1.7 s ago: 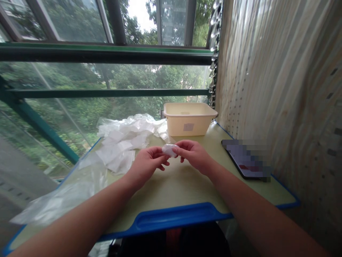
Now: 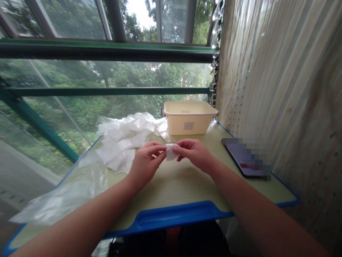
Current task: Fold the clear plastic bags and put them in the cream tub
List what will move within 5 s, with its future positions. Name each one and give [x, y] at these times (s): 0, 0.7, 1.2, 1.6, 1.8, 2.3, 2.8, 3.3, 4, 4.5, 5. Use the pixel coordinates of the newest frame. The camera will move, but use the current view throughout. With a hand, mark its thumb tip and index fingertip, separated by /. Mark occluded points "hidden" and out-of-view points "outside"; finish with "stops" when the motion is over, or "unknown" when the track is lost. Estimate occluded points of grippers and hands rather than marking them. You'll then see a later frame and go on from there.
small folded clear plastic bag: [172, 151] [168, 153] [172, 152] [170, 151] [169, 149] [171, 151] [171, 150] [171, 150] [171, 148] [171, 148] [175, 128]
left hand: [168, 153]/[169, 151] [168, 153]/[169, 152] [171, 156]/[173, 154] [170, 156]/[171, 155] [168, 155]/[170, 153] [167, 157]/[169, 153] [170, 156]/[172, 161] [170, 155]/[171, 159] [166, 152]/[168, 159] [166, 151]/[168, 158] [169, 130]/[169, 137]
right hand: [174, 149]/[171, 150] [171, 154]/[167, 150] [172, 154]/[169, 151] [171, 157]/[168, 153] [172, 156]/[170, 159] [172, 156]/[171, 161] [173, 156]/[174, 162] [174, 155]/[176, 161] [175, 153]/[175, 159] [174, 151]/[174, 158] [180, 131]/[181, 142]

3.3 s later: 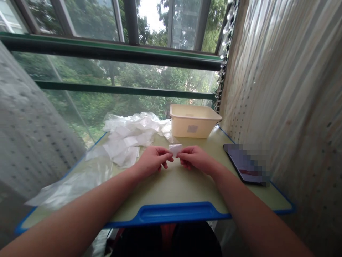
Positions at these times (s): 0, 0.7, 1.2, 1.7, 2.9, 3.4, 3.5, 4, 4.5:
small folded clear plastic bag: [175, 150] [175, 149] [175, 148] [180, 130] hidden hidden hidden hidden hidden
loose clear plastic bag: [72, 186] [72, 186] [72, 186] [72, 186] [72, 186] [135, 171] [136, 173] [165, 164] [197, 188]
left hand: [174, 155]/[174, 159] [171, 152]/[171, 158] [171, 150]/[172, 158] [175, 131]/[175, 138] [175, 101]/[173, 106] [157, 68]/[156, 72] [154, 63]/[152, 66] [173, 119]/[175, 118] [178, 166]/[178, 167]
right hand: [177, 155]/[178, 161] [179, 153]/[178, 159] [178, 151]/[177, 158] [185, 133]/[185, 144] [180, 113]/[182, 115] [129, 165]/[122, 153] [130, 165]/[123, 162] [179, 142]/[173, 140] [196, 151]/[188, 142]

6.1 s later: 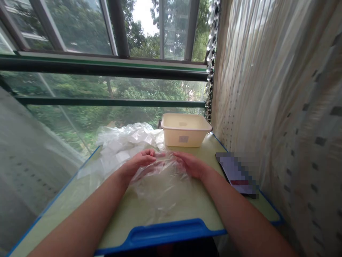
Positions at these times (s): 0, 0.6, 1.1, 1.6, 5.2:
loose clear plastic bag: [161, 182] [177, 168] [174, 173] [171, 179] [171, 179]
left hand: [157, 160]/[152, 157] [159, 158]/[159, 154] [159, 165]/[155, 162] [164, 162]/[162, 157] unknown
right hand: [175, 154]/[170, 154] [189, 152]/[188, 149] [186, 151]/[188, 145] [186, 151]/[185, 151] unknown

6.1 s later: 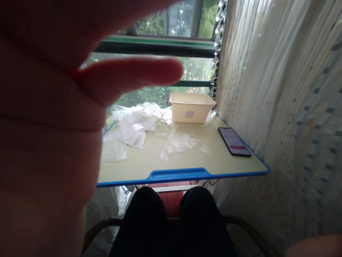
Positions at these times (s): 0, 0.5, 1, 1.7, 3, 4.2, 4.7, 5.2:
loose clear plastic bag: [182, 144] [182, 144] [178, 141] [180, 132] [181, 155] [180, 154] [183, 153] [184, 153]

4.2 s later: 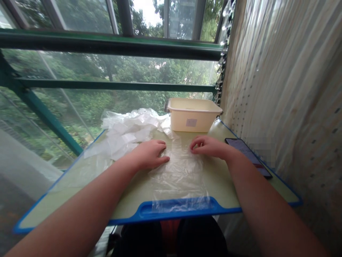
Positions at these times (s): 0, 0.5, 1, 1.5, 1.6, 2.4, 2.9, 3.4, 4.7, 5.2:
loose clear plastic bag: [181, 175] [184, 173] [185, 173] [187, 171] [187, 172] [188, 172] [184, 166] [187, 167] [184, 166] [184, 166]
left hand: [170, 159]/[167, 154] [171, 159]/[168, 152] [176, 168]/[175, 155] [166, 155]/[172, 155] [162, 156]/[167, 158] [173, 168]/[168, 159] [166, 148]/[165, 153] [159, 153]/[156, 156] [165, 152]/[159, 153] [165, 160]/[160, 153]
right hand: [194, 151]/[191, 151] [202, 137]/[197, 134] [198, 156]/[192, 152] [189, 152]/[183, 142] [189, 153]/[181, 146] [178, 166]/[172, 153] [180, 157]/[175, 149] [185, 168]/[176, 147] [204, 144]/[202, 140] [203, 147]/[206, 143]

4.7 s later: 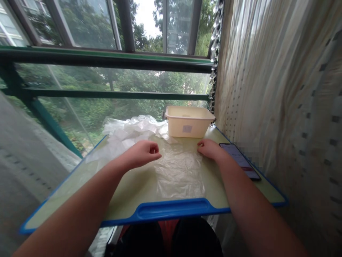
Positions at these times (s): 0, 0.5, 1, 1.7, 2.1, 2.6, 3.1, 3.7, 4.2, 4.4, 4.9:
loose clear plastic bag: [180, 170] [180, 170] [179, 172] [177, 171] [180, 171] [180, 170] [179, 173] [182, 173] [182, 179] stops
left hand: [161, 157]/[156, 158] [161, 163]/[157, 158] [169, 155]/[167, 156] [158, 154]/[153, 157] [169, 155]/[165, 161] [165, 162]/[157, 166] [165, 160]/[158, 167] [164, 164]/[162, 166] [166, 162]/[161, 165] [162, 166]/[159, 160] [167, 172]/[160, 163]
right hand: [199, 149]/[198, 145] [198, 152]/[201, 148] [197, 152]/[197, 148] [198, 156]/[196, 153] [197, 153]/[195, 150] [192, 148]/[189, 145] [187, 150]/[184, 150] [191, 152]/[193, 152] [169, 170]/[165, 165] [170, 168]/[167, 167] [173, 165]/[169, 164]

